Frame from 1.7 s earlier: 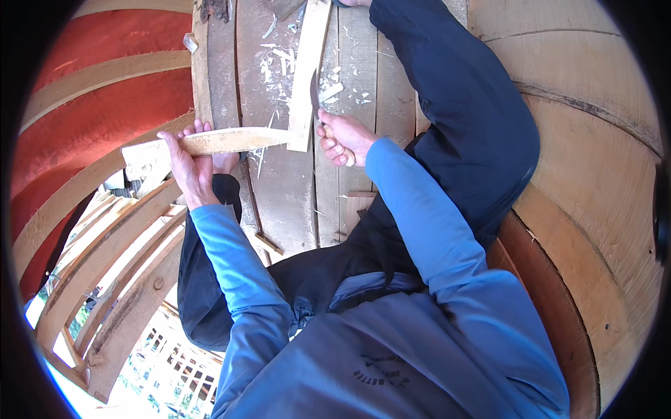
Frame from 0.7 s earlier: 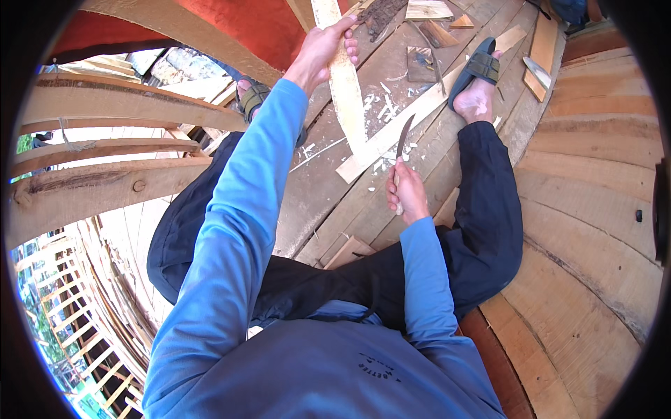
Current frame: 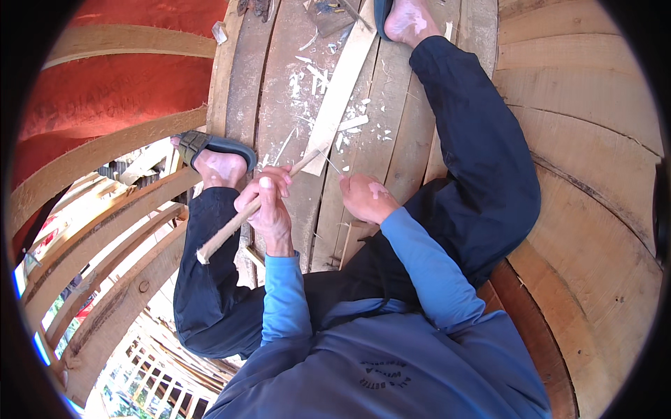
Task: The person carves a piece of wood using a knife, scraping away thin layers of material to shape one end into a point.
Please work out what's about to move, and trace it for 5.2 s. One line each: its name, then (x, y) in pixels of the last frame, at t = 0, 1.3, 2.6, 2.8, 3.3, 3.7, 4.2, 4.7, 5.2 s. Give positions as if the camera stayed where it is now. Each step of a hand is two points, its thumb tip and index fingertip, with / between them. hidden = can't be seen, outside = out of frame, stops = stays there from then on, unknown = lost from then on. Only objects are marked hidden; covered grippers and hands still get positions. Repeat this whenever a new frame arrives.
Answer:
pointed wooden stake: (255, 205) (284, 217) (274, 216) (275, 217) (241, 234) (265, 215) (285, 229) (276, 218) (258, 216)
curved carving knife: (335, 170) (332, 175) (332, 167) (325, 160) (328, 176) (332, 170) (333, 176) (327, 164) (322, 159)
left hand: (268, 178)/(278, 193) (300, 197)/(296, 216) (286, 202)/(284, 216) (294, 199)/(290, 213) (237, 227)/(245, 243) (277, 193)/(282, 211) (297, 208)/(295, 224) (287, 203)/(285, 219) (264, 191)/(266, 214)
right hand: (341, 179)/(352, 200) (343, 206)/(342, 207) (338, 199)/(338, 200) (334, 192)/(334, 191) (333, 184)/(338, 202) (342, 181)/(348, 203) (340, 198)/(343, 206) (338, 183)/(340, 195) (332, 181)/(335, 182)

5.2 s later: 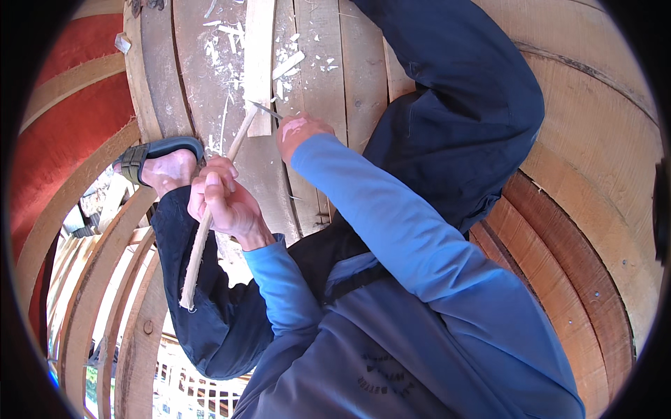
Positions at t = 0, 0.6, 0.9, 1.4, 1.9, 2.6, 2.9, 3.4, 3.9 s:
pointed wooden stake: (213, 201) (189, 206) (204, 197) (226, 210) (228, 208) (253, 174) (284, 156) (297, 173) (297, 162)
curved carving knife: (270, 112) (281, 96) (300, 85) (294, 114) (289, 109) (279, 74) (263, 83) (285, 104) (297, 80)
left hand: (208, 171)/(221, 196) (179, 185)/(196, 200) (206, 164)/(221, 176) (231, 171)/(241, 186) (241, 168)/(243, 184) (265, 137)/(260, 154) (304, 129)/(289, 138) (294, 189)/(249, 142) unknown
right hand: (289, 131)/(293, 131) (294, 107)/(309, 131) (313, 100)/(330, 123) (309, 121)/(327, 133) (306, 120)/(324, 132) (292, 97)/(305, 105) (282, 114)/(277, 126) (330, 175)/(316, 172) (334, 155)/(322, 152)

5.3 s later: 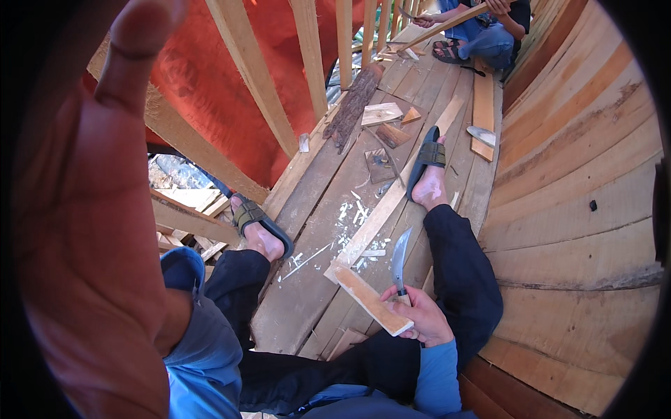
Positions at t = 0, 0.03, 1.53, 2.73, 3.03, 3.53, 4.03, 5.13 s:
pointed wooden stake: (370, 300) (371, 297) (314, 273) (319, 300) (321, 298) (324, 285) (318, 261) (330, 273)
curved carving knife: (399, 265) (400, 264) (376, 264) (363, 272) (364, 270) (360, 264) (354, 255) (354, 258)
right hand: (390, 307)/(385, 300) (390, 307)/(384, 300) (382, 279)/(387, 289) (370, 275)/(375, 290) (370, 277)/(375, 288) (366, 269)/(369, 278) (360, 263)/(363, 269) (358, 268)/(360, 268)

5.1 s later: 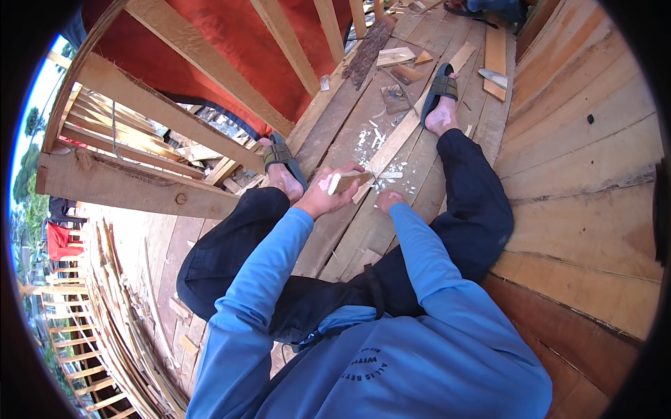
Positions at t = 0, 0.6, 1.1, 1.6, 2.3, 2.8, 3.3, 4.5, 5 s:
pointed wooden stake: (349, 180) (335, 172) (327, 178) (350, 210) (358, 209) (355, 212) (355, 208) (351, 210) (349, 201)
curved carving knife: (376, 186) (380, 184) (385, 186) (387, 198) (386, 191) (387, 190) (388, 193) stops
left hand: (358, 184)/(361, 172) (339, 177)/(352, 165) (336, 181)/(341, 173) (348, 205)/(361, 191) (356, 207)/(365, 190) (353, 210)/(365, 194) (355, 202)/(364, 187) (347, 205)/(362, 187) (345, 196)/(358, 182)
right hand: (380, 195)/(383, 198) (383, 190)/(388, 196) (389, 196)/(388, 215) (389, 203)/(396, 219) (393, 203)/(400, 214) (396, 204)/(403, 215) stops

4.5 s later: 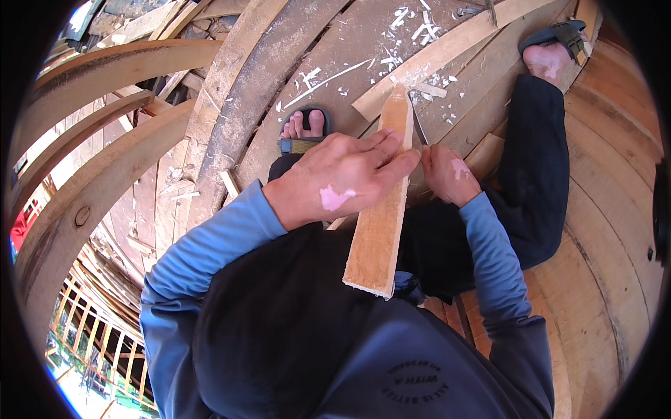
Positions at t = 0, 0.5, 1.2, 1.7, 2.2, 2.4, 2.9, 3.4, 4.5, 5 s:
pointed wooden stake: (385, 192) (389, 183) (394, 193) (375, 188) (293, 161) (177, 130) (176, 138) (257, 90) (189, 128) (295, 94)
curved carving knife: (418, 126) (419, 121) (412, 123) (402, 115) (437, 119) (360, 81) (375, 18) (471, 115) (433, 23) (450, 38)
long thin pale wooden slat: (440, 50) (440, 50) (440, 50) (440, 50) (440, 50) (491, 30) (518, 17) (531, 17) stops
short wide wooden board: (484, 156) (484, 156) (484, 156) (484, 156) (484, 156) (484, 156) (484, 156) (492, 146) (417, 68) (410, 64)
left hand: (377, 174)/(412, 150) (380, 168)/(410, 147) (384, 184)/(414, 166) (371, 172)/(406, 149) (328, 92)/(329, 107) (210, 68)/(220, 91) (194, 82)/(212, 109) (269, 34)/(286, 85) (197, 77)/(220, 123) (313, 86)/(334, 38)
right hand: (426, 151)/(433, 163) (423, 146)/(430, 160) (421, 145)/(427, 161) (409, 142)/(412, 156) (424, 129)/(437, 137) (357, 116)/(385, 100) (369, 46)/(386, 51) (459, 137)/(477, 142) (408, 43)/(438, 60) (416, 59)/(434, 65)

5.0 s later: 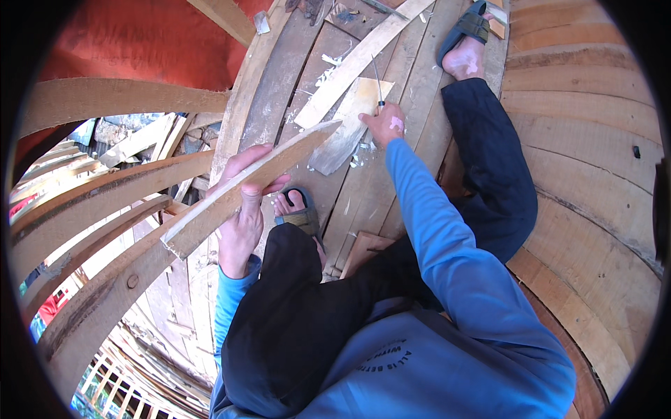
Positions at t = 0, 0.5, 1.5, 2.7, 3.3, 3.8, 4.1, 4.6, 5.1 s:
pointed wooden stake: (247, 186) (287, 179) (298, 210) (301, 210) (284, 208) (285, 207) (287, 203) (282, 202) (252, 167)
curved carving knife: (379, 86) (393, 126) (345, 152) (339, 144) (339, 148) (342, 147) (337, 138) (343, 145) (347, 148)
left hand: (247, 181)/(263, 145) (307, 172)/(306, 150) (310, 199)/(312, 174) (310, 197)/(312, 173) (296, 200)/(297, 178) (297, 198)/(298, 177) (301, 196)/(302, 176) (297, 192)/(298, 172) (258, 154)/(262, 142)
right hand: (359, 117)/(377, 115) (390, 136)/(396, 153) (363, 171)/(367, 171) (358, 160)/(361, 163) (352, 172)/(355, 172) (357, 169)/(360, 170) (354, 160)/(357, 160) (356, 164)/(360, 168) (356, 166)/(359, 167)

